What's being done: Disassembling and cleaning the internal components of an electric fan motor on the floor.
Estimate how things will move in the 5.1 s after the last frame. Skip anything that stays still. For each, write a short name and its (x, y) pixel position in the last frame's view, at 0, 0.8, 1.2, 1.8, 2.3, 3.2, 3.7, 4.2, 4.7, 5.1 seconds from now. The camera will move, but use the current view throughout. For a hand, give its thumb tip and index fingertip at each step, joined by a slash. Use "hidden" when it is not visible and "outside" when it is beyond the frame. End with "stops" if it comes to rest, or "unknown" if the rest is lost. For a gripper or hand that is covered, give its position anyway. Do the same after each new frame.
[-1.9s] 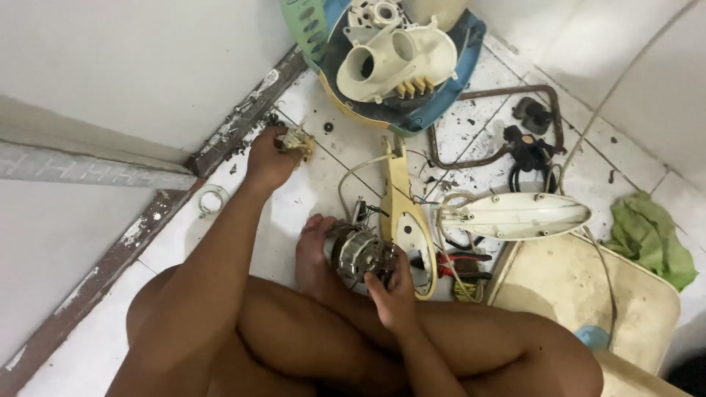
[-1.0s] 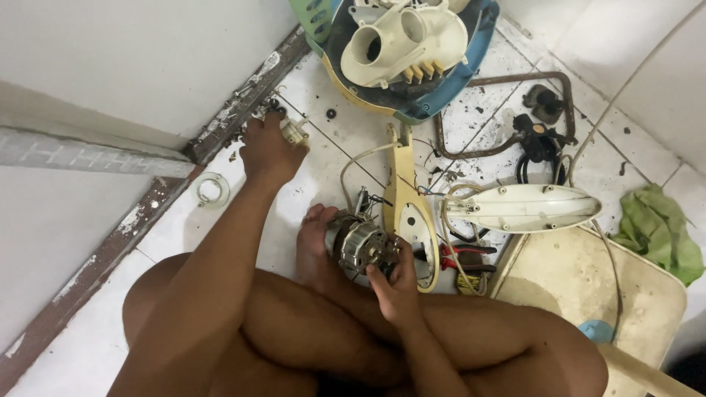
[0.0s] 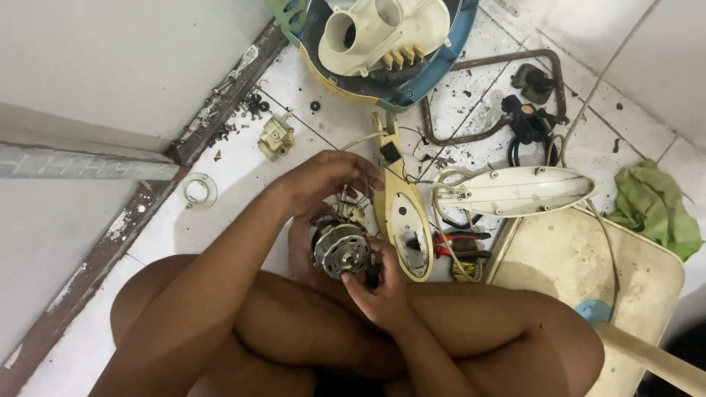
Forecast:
metal fan motor: (342, 249) (349, 239) (359, 238) (366, 240) stops
cream plastic gearbox: (276, 138) (276, 138) (276, 138) (276, 138) (277, 117) (289, 88) (305, 98) (316, 87) (343, 83) (362, 76)
black-handled screwdriver: (373, 271) (381, 256) (401, 241) (402, 212) (312, 89) (357, 106) (351, 130) (393, 161) (464, 229) (456, 232)
small black capacitor: (389, 152) (361, 149) (372, 158) (384, 187) (370, 203) stops
left hand: (353, 174)/(374, 177) (348, 150)/(350, 148) (361, 164)/(362, 157) (370, 192)/(371, 187) (265, 119)/(256, 106) (292, 96)/(294, 67) (311, 113)/(315, 80) (319, 109)/(317, 65) (342, 103)/(344, 62) (361, 94)/(363, 56)
right hand: (347, 278)/(366, 241) (361, 252)/(369, 222) (388, 253)/(382, 230) (384, 199)/(381, 209) (305, 106)/(311, 102) (339, 101)/(337, 93) (334, 124)/(332, 118) (375, 152)/(382, 112) (457, 234)/(456, 219) (442, 227)/(441, 211)

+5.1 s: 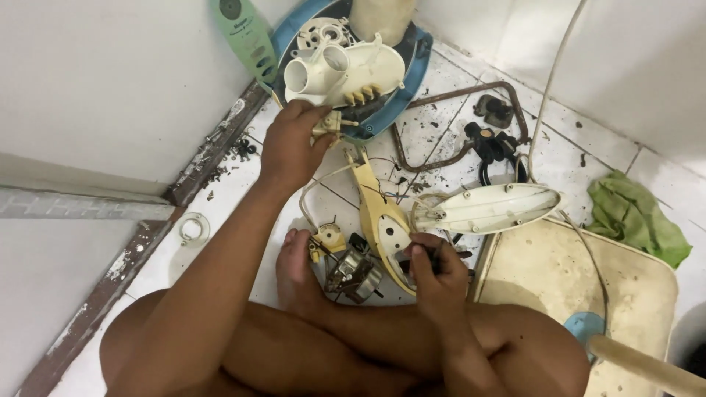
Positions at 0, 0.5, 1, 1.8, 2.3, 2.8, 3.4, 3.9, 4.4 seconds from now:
metal fan motor: (355, 273) (355, 273) (355, 273) (338, 252) (340, 247) (341, 248) (351, 251) stops
cream plastic gearbox: (329, 125) (330, 119) (332, 109) stops
black-handled screwdriver: (430, 256) (431, 257) (401, 268) hidden hidden hidden hidden hidden (401, 255)
left hand: (331, 140)/(329, 109) (335, 137)/(326, 104) (219, 193)/(210, 169) outside unknown
right hand: (417, 252)/(415, 238) (418, 249)/(411, 239) (374, 281)/(385, 265) (342, 284)/(354, 234) (323, 272)/(353, 228) (328, 270)/(360, 223) (336, 269)/(376, 221) (407, 280)/(417, 246) (390, 263)/(395, 244)

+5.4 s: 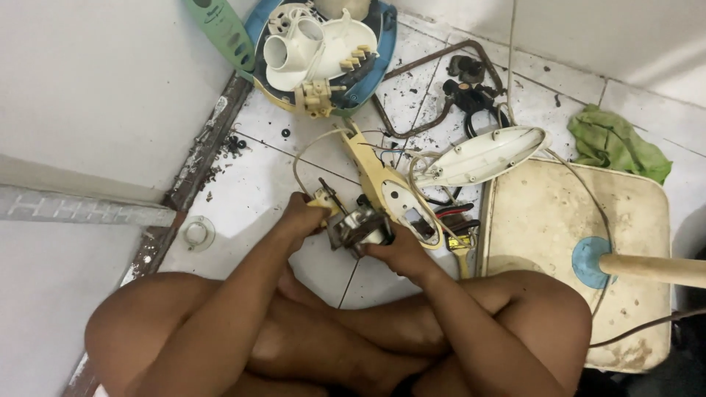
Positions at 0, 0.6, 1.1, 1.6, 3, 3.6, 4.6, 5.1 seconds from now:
metal fan motor: (360, 228) (392, 205) (389, 238) (374, 240) (382, 224) (384, 235) stops
black-handled screwdriver: hidden (423, 227) (421, 234) (418, 247) (419, 249) (441, 263) (434, 269) (427, 260)
left hand: (329, 209)/(310, 201) (315, 185)/(293, 180) (405, 267)/(372, 205) (385, 269)/(369, 213) (393, 247)/(379, 188) (395, 270)/(381, 208) stops
right hand: (361, 241)/(371, 232) (403, 223)/(411, 222) (393, 237)/(403, 230) (399, 240)/(398, 239) (398, 247)/(402, 241) (438, 278)/(433, 249) (433, 281)/(430, 264) (425, 269)/(426, 256)

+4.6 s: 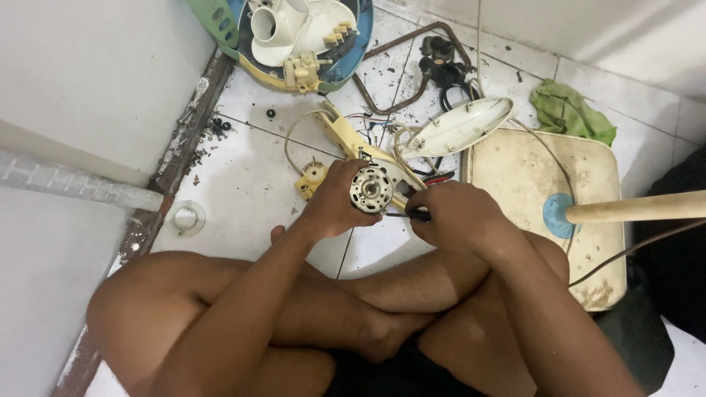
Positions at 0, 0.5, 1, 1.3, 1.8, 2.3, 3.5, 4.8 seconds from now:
metal fan motor: (372, 190) (370, 189) (366, 186) (359, 189) (340, 194) (331, 195) (332, 204) (327, 196)
black-handled screwdriver: (417, 215) (411, 207) (405, 180) (417, 183) (398, 192) (393, 197) (385, 212) (405, 193)
left hand: (380, 220)/(368, 167) (380, 220)/(365, 166) (378, 216)/(359, 166) (377, 217)/(351, 166) (357, 217)/(328, 173) (352, 218)/(314, 174) (354, 226)/(319, 183) (349, 219)/(312, 174)
right hand: (417, 224)/(413, 213) (409, 213)/(408, 206) (394, 194)/(396, 179) (412, 187)/(414, 178) (389, 195)/(393, 183) (385, 199)/(390, 189) (373, 221)/(380, 207) (398, 194)/(399, 187)

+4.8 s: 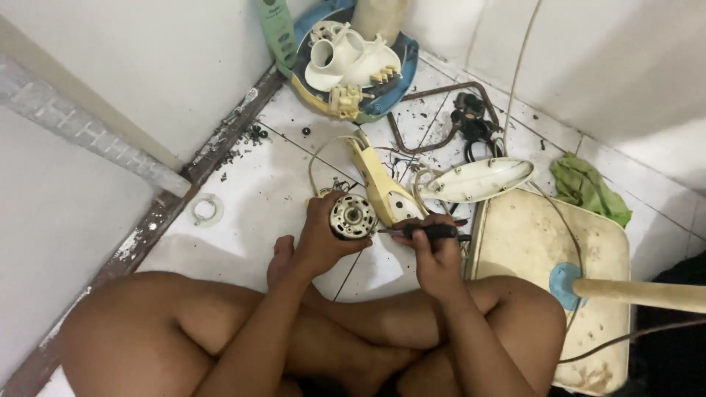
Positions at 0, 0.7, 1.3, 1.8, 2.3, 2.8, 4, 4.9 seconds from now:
metal fan motor: (353, 217) (359, 216) (363, 221) (368, 219) (357, 213) (355, 210) (359, 214) (359, 214)
black-handled screwdriver: (428, 230) (425, 237) (408, 234) (408, 220) (408, 232) (410, 225) (401, 220) (402, 220)
left hand: (370, 243)/(343, 194) (373, 245)/(351, 194) (376, 247)/(356, 198) (380, 247)/(357, 198) (374, 239)/(347, 193) (373, 233)/(344, 191) (375, 238)/(350, 192) (375, 237)/(350, 192)
right hand: (421, 230)/(424, 224) (414, 237)/(419, 232) (389, 234)/(403, 227) (393, 225)/(405, 220) (397, 233)/(392, 231) (391, 225)/(409, 217) (400, 219)/(414, 212) (404, 219)/(416, 212)

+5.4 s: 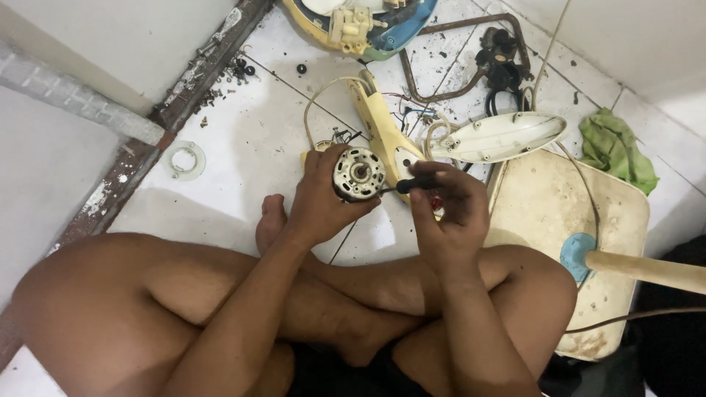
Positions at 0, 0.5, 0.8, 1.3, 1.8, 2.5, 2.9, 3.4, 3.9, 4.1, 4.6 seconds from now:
metal fan motor: (359, 174) (355, 172) (354, 172) (353, 172) (345, 184) (339, 189) stops
black-handled screwdriver: (414, 184) (455, 204) (393, 241) (376, 237) (369, 235) (362, 231) (360, 236) stops
left hand: (377, 203)/(349, 148) (373, 199)/(345, 147) (374, 201)/(344, 152) (374, 203)/(345, 153) (360, 211)/(352, 150) (331, 215)/(327, 171) (327, 212)/(329, 173) (327, 209)/(328, 175) (326, 206)/(326, 175) stops
right hand: (419, 187)/(437, 172) (471, 173)/(479, 160) (388, 198)/(373, 195) (381, 187)/(379, 205) (369, 199)/(364, 207) (354, 197)/(357, 203) (349, 200)/(350, 209) (347, 206)/(349, 212) (348, 207)/(342, 211) (347, 200)/(344, 210) (349, 200)/(344, 209)

